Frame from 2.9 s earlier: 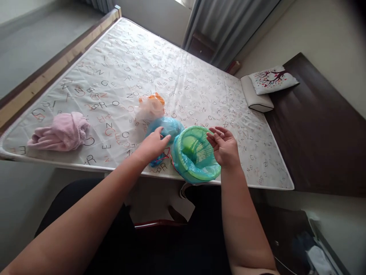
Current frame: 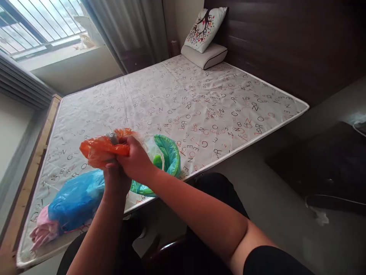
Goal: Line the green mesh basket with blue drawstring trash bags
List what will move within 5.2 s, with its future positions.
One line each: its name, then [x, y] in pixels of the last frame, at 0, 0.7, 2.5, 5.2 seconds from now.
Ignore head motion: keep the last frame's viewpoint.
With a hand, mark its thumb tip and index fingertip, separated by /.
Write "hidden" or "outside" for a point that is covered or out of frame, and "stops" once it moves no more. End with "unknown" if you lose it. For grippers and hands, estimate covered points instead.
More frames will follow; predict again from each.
orange and clear plastic wrapper: [108, 149] [108, 167] [117, 164] [134, 166]
left hand: [112, 157]/[121, 140] [96, 160]/[107, 155] [107, 162]/[105, 152] [117, 160]/[127, 166]
right hand: [113, 153]/[117, 142] [98, 189]/[100, 155] [115, 153]/[121, 160] [144, 106]/[132, 138]

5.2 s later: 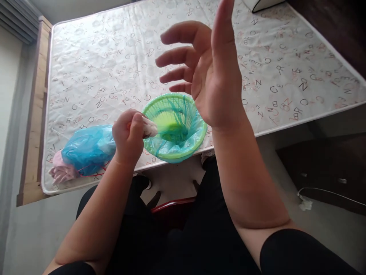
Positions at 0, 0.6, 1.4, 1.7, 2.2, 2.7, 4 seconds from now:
green mesh basket: [174, 128] [174, 128] [173, 127] [174, 128] [158, 127] [167, 119] [136, 118]
blue trash bag with red drawstring: [177, 134] [177, 134] [177, 134] [179, 134] [162, 134] [165, 127] [161, 123]
crumpled blue plastic bag: [89, 149] [89, 149] [101, 143] [120, 126] [110, 118] stops
left hand: [139, 111]/[149, 123] [140, 110]/[124, 89] [120, 136]/[111, 131] [104, 122]/[89, 120] [103, 133]/[103, 133] [134, 141]/[130, 144] [122, 132]/[124, 128]
right hand: outside/[175, 74] [219, 54]/[199, 82] [180, 108]/[186, 98] [182, 110]/[187, 98] [183, 109]/[180, 99] [194, 111]/[190, 99] [147, 143]/[139, 134]

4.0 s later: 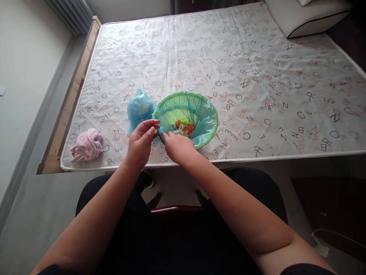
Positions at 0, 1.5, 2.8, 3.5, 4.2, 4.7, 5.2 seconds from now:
blue trash bag with red drawstring: [186, 125] [182, 111] [183, 128] [181, 126] [184, 123] [194, 120] [194, 121]
left hand: [155, 125]/[155, 123] [167, 123]/[157, 102] [156, 117]/[147, 97] [148, 115]/[141, 102] [151, 116]/[145, 103] [154, 118]/[149, 105] [150, 114]/[142, 98]
right hand: [169, 141]/[162, 132] [177, 130]/[173, 127] [209, 108]/[207, 112] [200, 143]/[205, 148] [199, 129]/[205, 125] [226, 111]/[232, 107] [234, 91]/[238, 94]

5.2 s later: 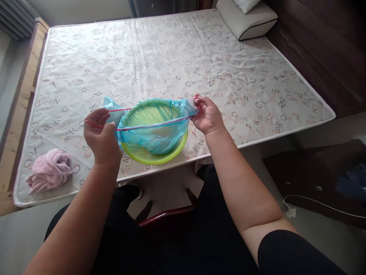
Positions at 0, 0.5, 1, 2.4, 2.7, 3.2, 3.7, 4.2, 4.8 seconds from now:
blue trash bag with red drawstring: [157, 130] [153, 127] [142, 119] [146, 139] [151, 141] [157, 139] [154, 145] [156, 141] [156, 152]
left hand: [115, 127]/[103, 111] [104, 118]/[86, 99] [66, 116]/[32, 82] [129, 120]/[122, 131] [148, 125]/[136, 110] [149, 130]/[147, 119] [151, 134]/[125, 91] [140, 121]/[144, 115] [161, 132]/[154, 142]
right hand: [195, 94]/[200, 96] [201, 74]/[200, 72] [199, 71]/[206, 68] [118, 112]/[130, 115] [113, 106]/[135, 110] [138, 73]/[153, 92] [135, 81]/[148, 94] [151, 88]/[152, 78] [132, 123]/[133, 123]

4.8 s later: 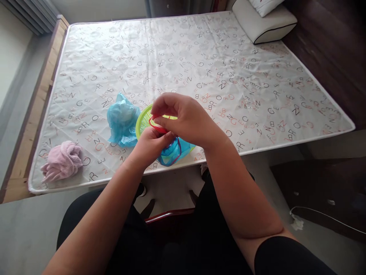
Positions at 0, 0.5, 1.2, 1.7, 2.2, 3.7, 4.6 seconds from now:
blue trash bag with red drawstring: [173, 150] [173, 142] [173, 148] [171, 140] [165, 146] [170, 145] [170, 129]
left hand: [179, 132]/[170, 141] [173, 133]/[165, 142] [173, 138]/[168, 145] [163, 116]/[155, 118] [158, 117]/[152, 119] [164, 125]/[165, 125] [143, 118]/[143, 121]
right hand: [155, 120]/[156, 120] [169, 122]/[159, 111] [168, 130]/[160, 125] [166, 114]/[168, 113] unknown

